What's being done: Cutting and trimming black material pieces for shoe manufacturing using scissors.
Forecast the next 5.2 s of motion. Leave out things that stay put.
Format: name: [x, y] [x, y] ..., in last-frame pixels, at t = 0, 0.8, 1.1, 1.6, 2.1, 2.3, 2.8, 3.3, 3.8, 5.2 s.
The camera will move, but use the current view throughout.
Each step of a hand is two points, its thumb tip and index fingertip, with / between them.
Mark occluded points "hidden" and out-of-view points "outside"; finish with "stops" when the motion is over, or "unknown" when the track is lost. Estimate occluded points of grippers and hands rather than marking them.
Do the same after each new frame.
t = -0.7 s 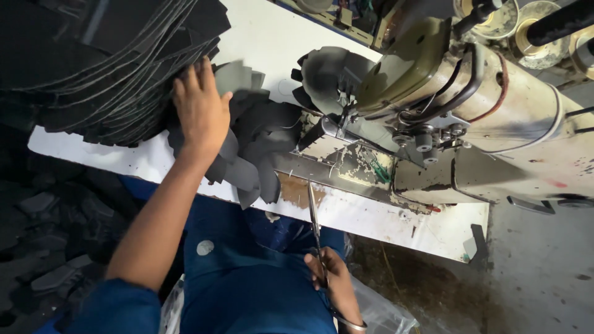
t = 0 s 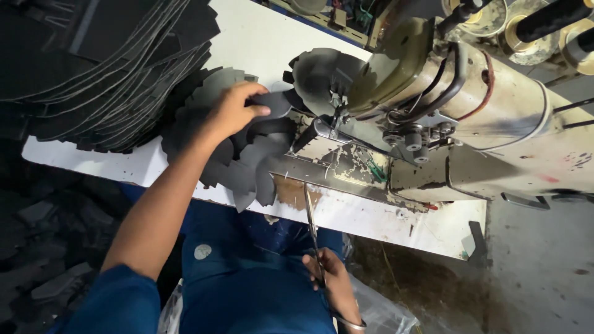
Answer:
metal scissors: [314, 232] [332, 216] [352, 217] [399, 232] [337, 219] [314, 223] [307, 224] stops
curved black material piece: [260, 109] [249, 191] [271, 232] [320, 240] [268, 239] [276, 238] [292, 236] [294, 241] [267, 248] [271, 257]
left hand: [266, 114]/[266, 93] [248, 162]/[241, 148] [280, 206]/[275, 199] [246, 128]/[227, 106] [273, 206]/[278, 190] [270, 202]/[275, 183] [280, 207]/[284, 196] [278, 198]/[284, 194] [267, 191]/[279, 185] [280, 203]/[287, 189]
right hand: [306, 258]/[315, 264] [299, 237]/[315, 230] [300, 223]/[315, 218] [349, 232]/[363, 235] [326, 241]/[326, 242] [306, 261]/[310, 241] [287, 258]/[286, 269] [290, 262]/[292, 274] [296, 260]/[297, 241] [294, 259]/[293, 229]

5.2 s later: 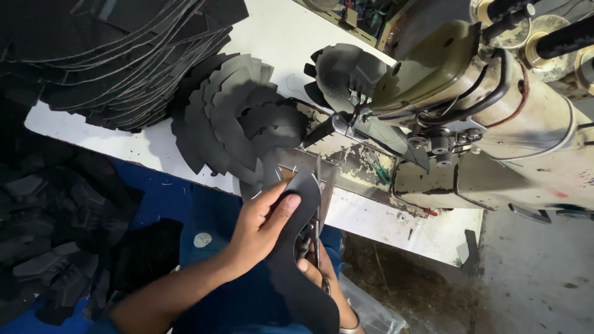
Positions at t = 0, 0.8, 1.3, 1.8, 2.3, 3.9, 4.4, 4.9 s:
metal scissors: [317, 225] [316, 231] [314, 232] [314, 215] [320, 199] hidden hidden hidden
curved black material piece: [283, 255] [254, 251] [248, 249] [223, 146] [220, 142] hidden hidden hidden
left hand: [296, 202]/[302, 188] [288, 197]/[295, 178] [285, 194]/[296, 182] [249, 101]/[234, 67] [226, 163]/[184, 129] [287, 293]/[290, 272] outside/[311, 323] [226, 313]/[219, 314]
right hand: [301, 259]/[300, 229] [302, 266]/[300, 260] [300, 266]/[302, 266] [304, 245]/[312, 252] [318, 225]/[321, 206] unknown

